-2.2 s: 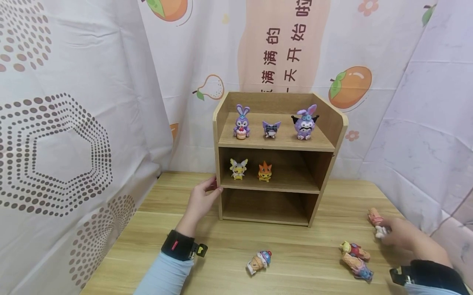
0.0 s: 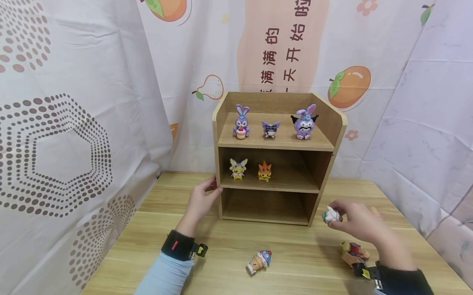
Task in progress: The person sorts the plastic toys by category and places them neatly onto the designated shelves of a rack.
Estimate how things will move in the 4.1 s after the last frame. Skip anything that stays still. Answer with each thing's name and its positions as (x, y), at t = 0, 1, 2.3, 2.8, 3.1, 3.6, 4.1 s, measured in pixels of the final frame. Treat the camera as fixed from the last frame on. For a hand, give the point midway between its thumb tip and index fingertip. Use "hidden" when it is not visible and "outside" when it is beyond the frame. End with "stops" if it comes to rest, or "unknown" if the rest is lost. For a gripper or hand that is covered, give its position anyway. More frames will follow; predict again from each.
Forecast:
yellow figurine with white hood: (332, 216) (312, 210) (299, 174) (296, 171) stops
right hand: (334, 219) (314, 213) (304, 176) (299, 173) (297, 173) (297, 174) (300, 168)

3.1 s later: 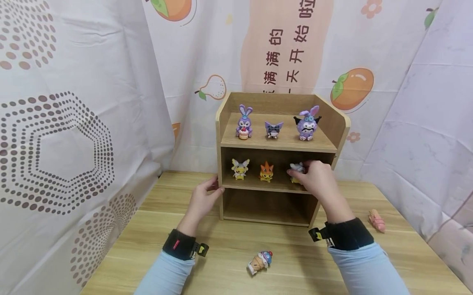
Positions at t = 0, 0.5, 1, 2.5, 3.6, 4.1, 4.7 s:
right hand: (300, 174) (299, 175) (302, 169) (307, 173) (289, 208) (272, 228) (267, 251)

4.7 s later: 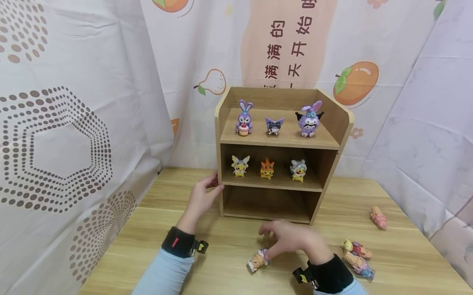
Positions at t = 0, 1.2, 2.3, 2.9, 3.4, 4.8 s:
ice cream cone toy with white, blue and red top: (259, 260) (259, 258) (262, 233) (265, 215) (266, 208) (245, 200)
right hand: (267, 249) (268, 260) (263, 233) (270, 216) (271, 209) (247, 201)

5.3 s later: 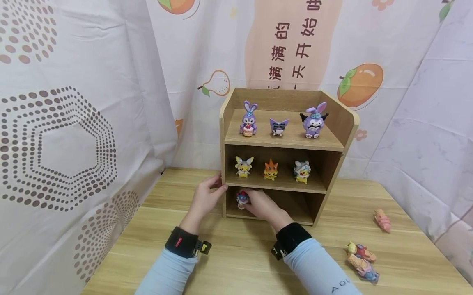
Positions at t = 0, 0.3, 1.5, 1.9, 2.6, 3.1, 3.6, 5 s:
right hand: (245, 201) (243, 201) (240, 197) (246, 199) (265, 208) (287, 210) (317, 201) (353, 246)

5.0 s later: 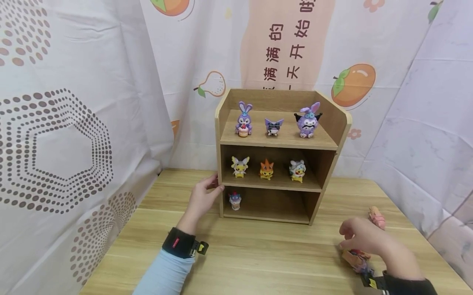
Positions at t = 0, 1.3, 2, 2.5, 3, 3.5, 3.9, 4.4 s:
ice cream cone toy with pink and dark blue top: (358, 264) (357, 265) (357, 267) (356, 265) (352, 256) (347, 248) (343, 241) (340, 238)
right hand: (347, 243) (369, 270) (372, 275) (370, 274) (362, 264) (357, 256) (349, 247) (344, 241)

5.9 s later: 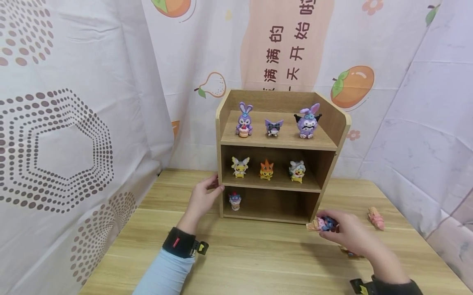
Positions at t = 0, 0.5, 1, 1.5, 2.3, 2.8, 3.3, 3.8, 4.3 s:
ice cream cone toy with pink and dark blue top: (322, 225) (304, 219) (288, 213) (279, 207) (263, 204) (258, 203) (255, 201) stops
right hand: (323, 227) (306, 222) (290, 214) (281, 208) (266, 205) (260, 204) (257, 200) (256, 198) (258, 196)

